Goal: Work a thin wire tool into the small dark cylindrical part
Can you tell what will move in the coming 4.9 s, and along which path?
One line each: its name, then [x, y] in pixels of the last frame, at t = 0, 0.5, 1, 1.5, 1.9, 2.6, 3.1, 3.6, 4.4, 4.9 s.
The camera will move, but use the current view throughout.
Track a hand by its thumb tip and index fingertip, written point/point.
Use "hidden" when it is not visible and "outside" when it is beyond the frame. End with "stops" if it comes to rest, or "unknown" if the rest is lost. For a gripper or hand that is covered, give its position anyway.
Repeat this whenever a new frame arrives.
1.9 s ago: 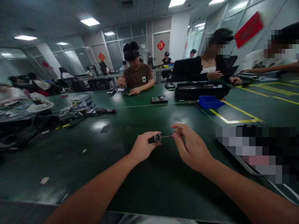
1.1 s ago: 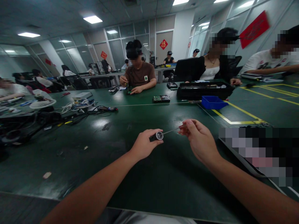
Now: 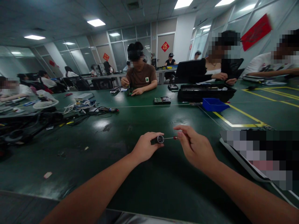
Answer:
left hand: [162, 145]/[165, 134] [161, 143]/[163, 133] [160, 142]/[162, 132] [162, 144]/[163, 133] [162, 145]/[164, 134] [159, 142]/[159, 127] [160, 143]/[159, 129] [160, 144]/[161, 130] [161, 144]/[161, 134] [161, 144]/[162, 134]
right hand: [178, 134]/[172, 130] [175, 136]/[171, 125] [176, 131]/[174, 131] [183, 125]/[179, 127] [174, 132]/[177, 136] [178, 133]/[172, 127] [177, 133]/[173, 131] [176, 133]/[174, 132] [178, 132]/[176, 128] [184, 123]/[180, 127]

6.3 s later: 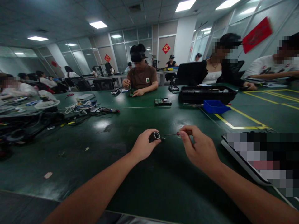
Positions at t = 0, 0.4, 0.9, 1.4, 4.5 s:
left hand: [159, 141]/[159, 133] [160, 133]/[157, 130] [168, 134]/[160, 133] [168, 133]/[161, 134] unknown

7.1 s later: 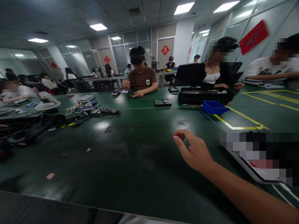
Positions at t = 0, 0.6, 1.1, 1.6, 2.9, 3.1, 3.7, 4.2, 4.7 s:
small dark cylindrical part with silver rim: hidden hidden [56, 134] [150, 133] [161, 140] [161, 141] [161, 141] [160, 140] [159, 139]
thin red-handled screwdriver: [173, 138] [174, 138] [174, 137] [178, 141] [180, 135] [179, 136] [178, 139] stops
right hand: [175, 137]/[172, 136] [175, 137]/[172, 136] [176, 136]/[174, 133] [179, 135]/[179, 137] [184, 132]/[181, 132] [182, 132]/[180, 132] [180, 137]/[177, 139] [179, 137]/[175, 137] [179, 135]/[175, 134]

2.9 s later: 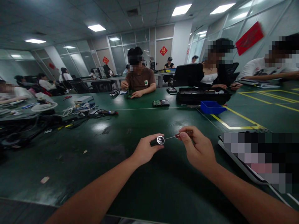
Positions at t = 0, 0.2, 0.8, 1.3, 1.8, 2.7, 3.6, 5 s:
right hand: [181, 133]/[178, 132] [179, 133]/[177, 132] [178, 138]/[174, 140] [177, 137]/[172, 137] [176, 136]/[172, 135] [183, 126]/[179, 130] [176, 137]/[173, 134] [182, 128]/[179, 131]

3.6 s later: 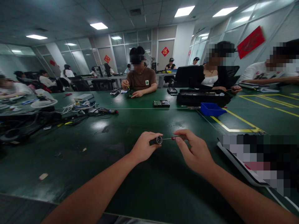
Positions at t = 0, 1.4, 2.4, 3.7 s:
left hand: [161, 145]/[164, 135] [159, 144]/[163, 134] [158, 145]/[163, 136] [159, 141]/[156, 139]
right hand: [177, 137]/[173, 135] [182, 129]/[179, 131] [177, 134]/[175, 134] [177, 133]/[174, 134]

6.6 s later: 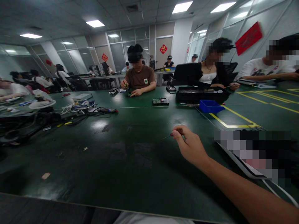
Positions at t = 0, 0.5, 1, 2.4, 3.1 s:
small dark cylindrical part with silver rim: hidden hidden [27, 139] [155, 137] [155, 138]

